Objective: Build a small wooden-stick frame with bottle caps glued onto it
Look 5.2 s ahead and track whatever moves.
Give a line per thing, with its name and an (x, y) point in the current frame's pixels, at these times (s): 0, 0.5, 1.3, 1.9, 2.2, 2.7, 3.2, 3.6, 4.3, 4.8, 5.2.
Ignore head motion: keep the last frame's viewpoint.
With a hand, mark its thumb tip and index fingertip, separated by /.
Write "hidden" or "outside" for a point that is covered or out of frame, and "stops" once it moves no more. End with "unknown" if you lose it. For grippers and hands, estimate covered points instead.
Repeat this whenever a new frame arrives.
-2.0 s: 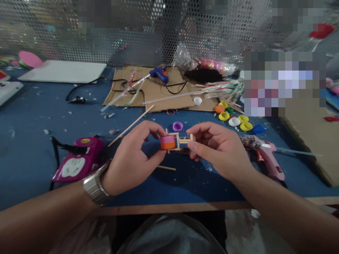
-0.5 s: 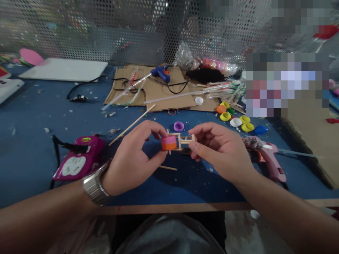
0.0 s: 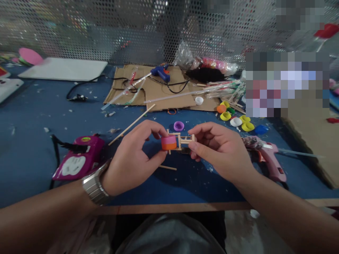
pink and orange bottle-cap wheel with axle: (168, 143) (169, 144) (169, 143) (166, 137) (161, 131) (163, 135) (165, 138) (167, 137) (171, 138) (172, 136) (166, 130)
small wooden-stick frame: (184, 142) (184, 141) (184, 141) (189, 135) (190, 124) (188, 126) (196, 127) stops
pink hot glue gun: (266, 153) (266, 153) (266, 153) (266, 153) (266, 153) (266, 153) (266, 153) (267, 152) (267, 151) outside (242, 110)
left hand: (161, 147)/(166, 138) (161, 147)/(166, 139) (162, 147)/(167, 139) (163, 144)/(162, 132) (163, 139)/(158, 124) (164, 143)/(162, 131) (166, 145)/(166, 134) (166, 146)/(166, 135) (172, 146)/(169, 133) (174, 146)/(169, 133) (168, 135)/(163, 127)
right hand: (186, 143)/(188, 135) (186, 143)/(187, 137) (186, 143)/(188, 136) (194, 136)/(195, 129) (195, 128)/(194, 123) (194, 125)/(188, 121) (200, 128)/(193, 125) (216, 128)/(209, 118) (258, 158)/(262, 158) (278, 161)/(273, 155) (232, 159)/(208, 128)

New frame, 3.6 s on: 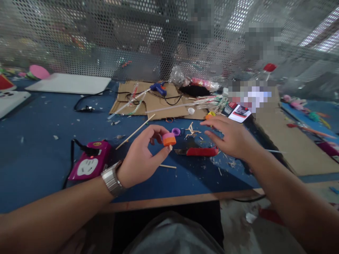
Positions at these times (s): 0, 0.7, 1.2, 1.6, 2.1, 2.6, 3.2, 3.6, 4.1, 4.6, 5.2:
pink and orange bottle-cap wheel with axle: (169, 139) (172, 139) (173, 138) (168, 133) (165, 131) (165, 131) (168, 134) stops
pink hot glue gun: (245, 148) (247, 150) (274, 143) (216, 115) (209, 125) (208, 131) (207, 138) stops
left hand: (169, 146)/(168, 137) (173, 146)/(170, 136) (176, 145)/(170, 136) (171, 136)/(165, 131) (165, 134)/(163, 129) (164, 136)/(163, 128) (166, 139)/(166, 129) stops
right hand: (206, 132)/(200, 124) (242, 157)/(246, 157) (249, 151)/(246, 148) (217, 150)/(199, 130) (212, 142)/(199, 144) unknown

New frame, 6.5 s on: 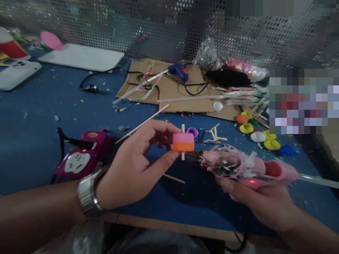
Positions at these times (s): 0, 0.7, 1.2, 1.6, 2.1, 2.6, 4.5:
pink and orange bottle-cap wheel with axle: (183, 142) (183, 141) (186, 151) (188, 153) (188, 155) (188, 155) (186, 152)
pink hot glue gun: (250, 169) (258, 171) (259, 164) (258, 164) (261, 167) (262, 167) hidden
left hand: (177, 151)/(179, 134) (180, 151)/(181, 134) (175, 153)/(185, 140) (177, 155)/(187, 142) (175, 156)/(189, 145) (176, 156)/(188, 144) (172, 155)/(183, 141)
right hand: (215, 179)/(201, 161) (219, 181)/(209, 166) (224, 174)/(219, 176) (221, 172)/(213, 171) (219, 175)/(207, 155) (216, 174)/(212, 153) unknown

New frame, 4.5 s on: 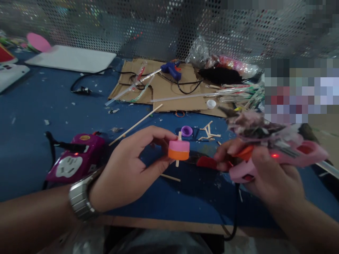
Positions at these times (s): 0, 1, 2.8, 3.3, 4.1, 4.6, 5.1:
small wooden-stick frame: (208, 132) (210, 133) (192, 148) (191, 149) stops
pink hot glue gun: hidden (228, 124) (262, 143) (260, 145) (257, 147) (255, 148) (254, 148)
left hand: (164, 154)/(175, 140) (171, 158)/(177, 146) (166, 164)/(166, 156) (166, 166)/(167, 158) (168, 163)/(166, 157) stops

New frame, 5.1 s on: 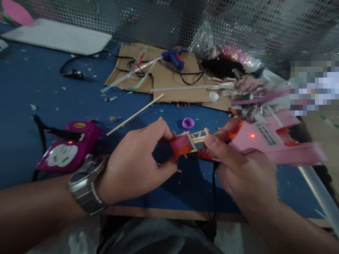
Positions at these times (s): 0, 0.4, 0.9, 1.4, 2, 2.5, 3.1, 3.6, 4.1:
pink and orange bottle-cap wheel with axle: (181, 145) (181, 146) (181, 146) (181, 146) (181, 146) (182, 138) stops
small wooden-stick frame: (198, 138) (197, 138) (198, 139) (198, 139) (198, 139) (203, 134) (203, 136) (201, 137) hidden
pink hot glue gun: (262, 138) (262, 138) (262, 138) (263, 138) (263, 140) (269, 134) (269, 133) (260, 135) hidden
left hand: (171, 153)/(169, 147) (171, 155)/(169, 147) (171, 155)/(169, 147) (170, 154)/(170, 146) (172, 152)/(170, 147) (174, 147)/(176, 133) (176, 147)/(180, 130) (175, 146)/(180, 130) (176, 146)/(177, 134)
right hand: (204, 135)/(218, 129) (206, 135)/(217, 131) (206, 135)/(218, 130) (208, 135)/(217, 134) (208, 134)/(211, 140) (217, 131)/(223, 130) (218, 131)/(224, 130) (212, 133)/(215, 131) unknown

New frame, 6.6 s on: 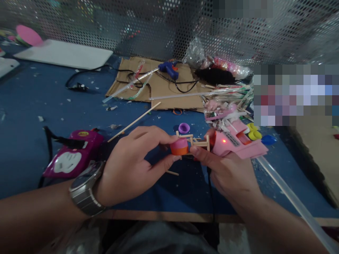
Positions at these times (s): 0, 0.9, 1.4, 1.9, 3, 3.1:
pink and orange bottle-cap wheel with axle: (179, 147) (179, 147) (179, 146) (176, 140) (170, 128) (167, 122)
small wooden-stick frame: (197, 142) (197, 142) (197, 141) (195, 137) (185, 118) (179, 111)
pink hot glue gun: (232, 140) (231, 139) (231, 139) (237, 134) (237, 116) (235, 119)
left hand: (173, 153)/(175, 145) (175, 154)/(174, 148) (175, 154)/(174, 145) (173, 147)/(172, 137) (174, 134)/(168, 133) (170, 129)/(164, 130)
right hand: (190, 143)/(200, 143) (190, 144)/(204, 144) (189, 143)/(201, 144) (207, 133)/(204, 139) (238, 108)/(216, 118) (234, 109)/(214, 120)

